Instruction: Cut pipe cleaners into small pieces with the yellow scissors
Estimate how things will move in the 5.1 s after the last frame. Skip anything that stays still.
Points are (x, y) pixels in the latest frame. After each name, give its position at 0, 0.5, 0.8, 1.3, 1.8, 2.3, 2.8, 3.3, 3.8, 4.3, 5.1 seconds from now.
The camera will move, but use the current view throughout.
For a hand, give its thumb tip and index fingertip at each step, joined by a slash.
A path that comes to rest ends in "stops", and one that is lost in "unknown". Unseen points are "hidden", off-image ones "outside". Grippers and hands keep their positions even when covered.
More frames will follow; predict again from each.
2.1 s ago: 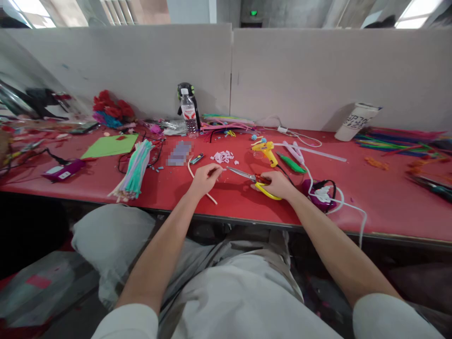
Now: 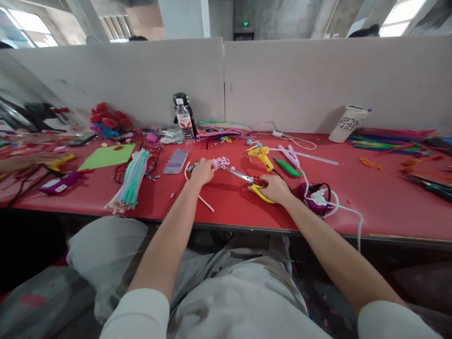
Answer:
short pink pipe cleaner: (213, 166) (210, 172) (217, 175) stops
left hand: (213, 170)/(214, 168) (211, 172)/(210, 173) (218, 178)/(219, 175) (218, 176)/(218, 179) stops

